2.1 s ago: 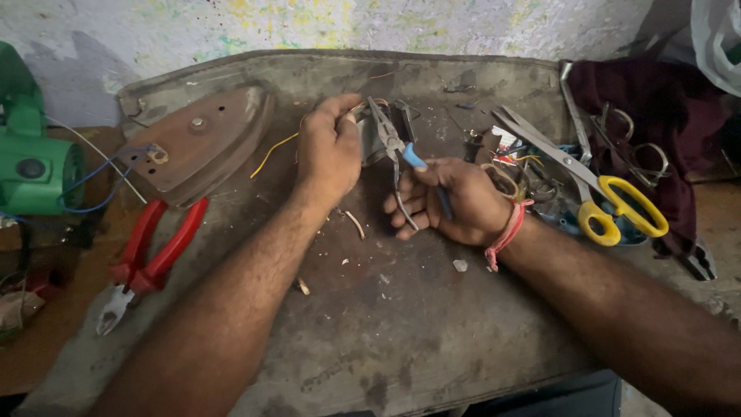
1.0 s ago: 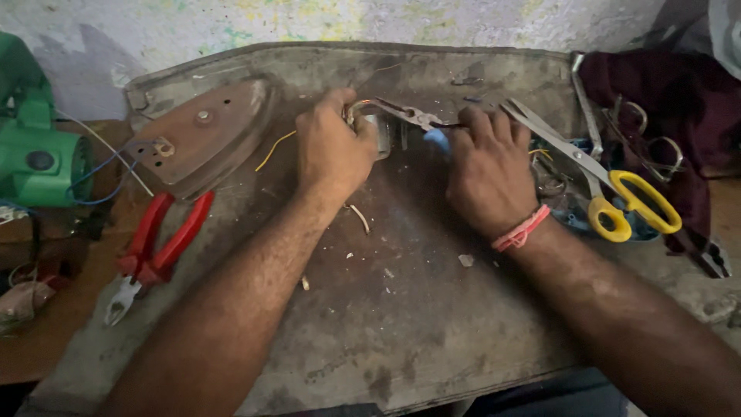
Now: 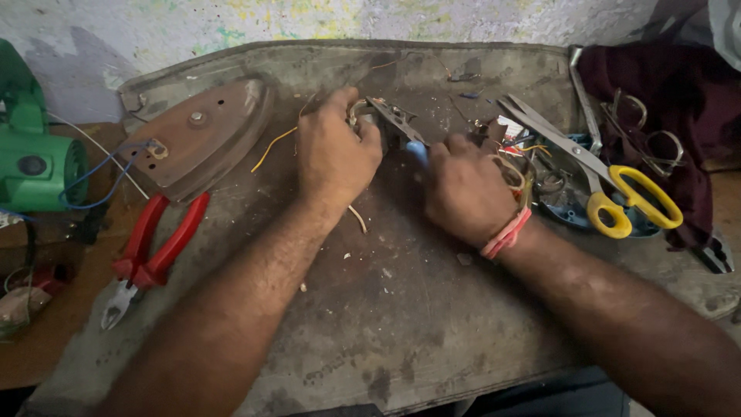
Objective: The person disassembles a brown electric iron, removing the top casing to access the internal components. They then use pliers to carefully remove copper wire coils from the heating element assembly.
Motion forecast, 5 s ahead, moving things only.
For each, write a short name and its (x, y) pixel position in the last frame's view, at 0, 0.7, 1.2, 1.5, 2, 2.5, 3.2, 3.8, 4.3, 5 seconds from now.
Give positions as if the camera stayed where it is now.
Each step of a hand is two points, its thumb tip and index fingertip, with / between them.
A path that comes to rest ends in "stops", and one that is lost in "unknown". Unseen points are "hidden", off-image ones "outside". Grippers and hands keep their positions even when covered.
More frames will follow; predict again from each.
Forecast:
blue-handled needle-nose pliers: (411, 139) (423, 143) (420, 141) (410, 142) (423, 146) (427, 130) (427, 144) (417, 141) (437, 82) (415, 99)
left hand: (363, 114)/(354, 87) (366, 119)/(359, 90) (368, 118)/(359, 95) (367, 121)/(357, 94) (368, 120)/(360, 95) (372, 122)/(364, 90) (374, 133)/(353, 78) (371, 128)/(367, 104) (364, 124)/(376, 96) (382, 130)/(376, 109)
right hand: (427, 177)/(434, 160) (452, 135)/(440, 169) (430, 179)/(441, 163) (417, 176)/(432, 166) (433, 154)/(435, 180) (445, 167)/(450, 139) (440, 143)/(435, 169) (422, 173)/(439, 158) (420, 122)/(426, 112) (400, 150)/(426, 143)

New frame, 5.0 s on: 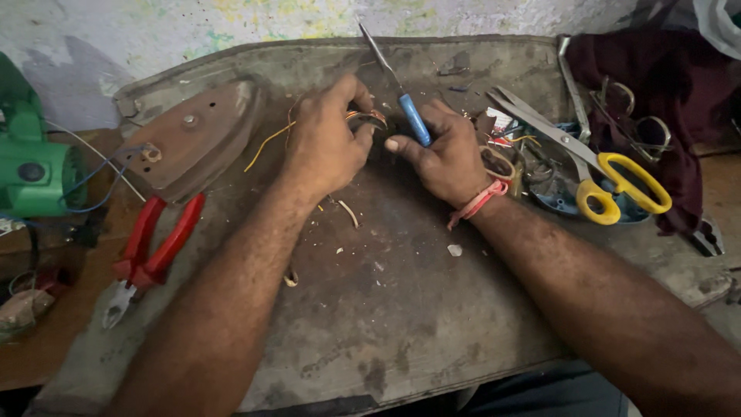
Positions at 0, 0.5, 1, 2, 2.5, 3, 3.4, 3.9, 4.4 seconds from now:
left hand: (369, 125)/(362, 104) (369, 129)/(363, 109) (369, 130)/(366, 122) (373, 159)/(356, 107) (371, 158)/(354, 119) (370, 152)/(358, 124) (364, 141)/(359, 113) (379, 144)/(373, 117) (380, 137)/(381, 129)
right hand: (388, 144)/(414, 137) (391, 146)/(398, 124) (393, 143)/(408, 129) (397, 134)/(405, 123) stops

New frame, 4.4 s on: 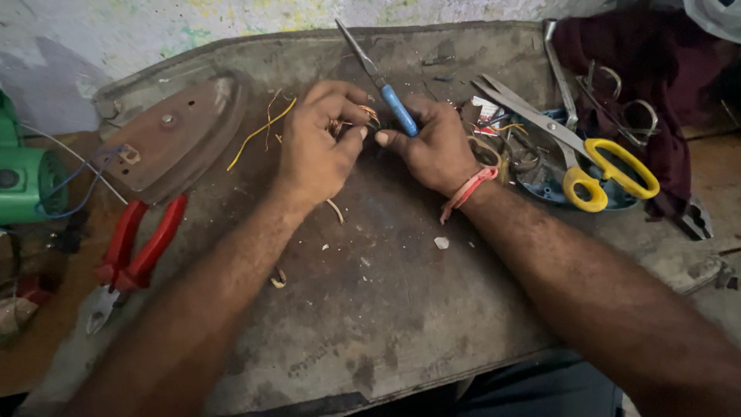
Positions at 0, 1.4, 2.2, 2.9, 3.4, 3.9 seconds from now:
blue-handled needle-nose pliers: (384, 88) (418, 133) (419, 142) (419, 140) (410, 140) (438, 148)
left hand: (360, 132)/(360, 124) (334, 113)/(333, 96) (339, 116)/(338, 96) (341, 118)/(341, 99) (340, 116)/(334, 94) (352, 126)/(336, 103)
right hand: (380, 139)/(384, 121) (430, 157)/(418, 175) (430, 158)/(436, 182) (425, 171)/(433, 145) (436, 172)/(439, 147) (444, 176)/(460, 176)

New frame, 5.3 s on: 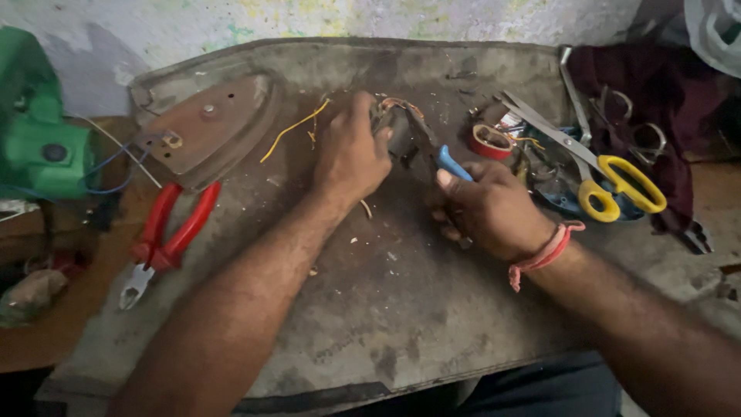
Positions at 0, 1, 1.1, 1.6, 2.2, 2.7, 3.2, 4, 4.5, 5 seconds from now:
blue-handled needle-nose pliers: (440, 161) (424, 154) (424, 152) (425, 146) (427, 157) (436, 173) (435, 169) (407, 154) (402, 153) (405, 145)
metal core with copper coils: (396, 129) (398, 128) (398, 128) (400, 127) (400, 130) (403, 130) (396, 131) (391, 131) (383, 106) (387, 113)
left hand: (388, 133)/(373, 104) (386, 135)/(370, 105) (385, 136)/(370, 105) (385, 135)/(370, 108) (385, 129)/(371, 108) (387, 132)/(376, 95) (384, 115)/(383, 102) (365, 95)/(366, 124) (331, 77)/(343, 82) (342, 85)/(354, 71)
right hand: (441, 177)/(441, 202) (418, 193)/(435, 204) (417, 197)/(436, 192) (425, 195)/(439, 176) (432, 183)/(432, 194) (435, 217)/(457, 207) (437, 206)/(455, 206) (403, 188)/(423, 174) (420, 165)/(418, 196) (405, 180)/(418, 165)

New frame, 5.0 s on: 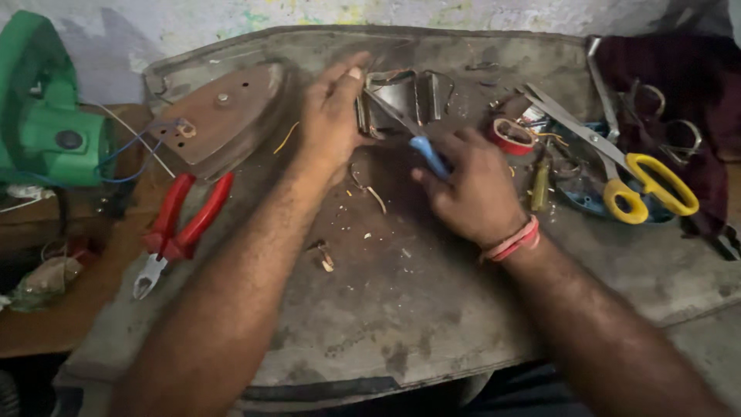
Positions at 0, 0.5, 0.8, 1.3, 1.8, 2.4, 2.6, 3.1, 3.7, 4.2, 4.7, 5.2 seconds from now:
blue-handled needle-nose pliers: (417, 137) (436, 124) (451, 130) (436, 72) (434, 75) (427, 79) (424, 80) (442, 73) (452, 68) (462, 64) (443, 120) (435, 122)
metal core with copper coils: (398, 103) (384, 116) (383, 115) (396, 122) (395, 124) (395, 127) (389, 126) (397, 118) (419, 132) (404, 129) (364, 95) (371, 92)
left hand: (353, 74)/(365, 60) (360, 82)/(369, 96) (355, 89)/(354, 89) (370, 106)/(381, 81) (400, 132)/(383, 88) (388, 110)/(382, 100) (375, 106)/(371, 98) (372, 108)/(372, 95) (415, 134)/(406, 60) (398, 125)/(386, 99) (355, 89)/(346, 64) (367, 81)/(359, 55)
right hand: (416, 173)/(429, 157) (445, 157)/(449, 134) (469, 161)/(472, 137) (420, 117)/(432, 101) (417, 138)/(420, 111) (416, 141)/(422, 122) (418, 134)/(424, 122) (425, 123)/(430, 121) (432, 116)/(438, 104) (450, 101)/(441, 93) (451, 144)/(443, 150) (452, 147)/(436, 151)

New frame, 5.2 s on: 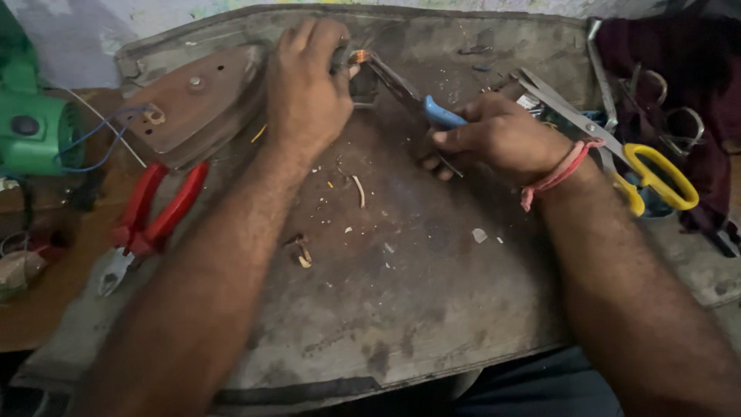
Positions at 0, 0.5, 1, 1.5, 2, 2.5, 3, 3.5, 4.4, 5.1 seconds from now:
blue-handled needle-nose pliers: (424, 112) (427, 102) (426, 106) (411, 108) (406, 111) (409, 115) (406, 117) (408, 114) (405, 116) (438, 101)
left hand: (351, 66)/(342, 38) (356, 58)/(360, 27) (356, 58)/(358, 25) (354, 60)/(352, 27) (352, 61)/(350, 27) (359, 70)/(347, 40) (346, 69)/(347, 31) (352, 65)/(338, 35) (343, 74)/(326, 39) (344, 75)/(320, 50)
right hand: (441, 139)/(424, 143) (445, 129)/(427, 142) (444, 131)/(424, 141) (412, 130)/(411, 147) (395, 143)/(407, 153) (421, 129)/(412, 152) (407, 146)/(412, 159) (403, 143)/(401, 147) (402, 153)/(421, 138) (468, 136)/(463, 115)

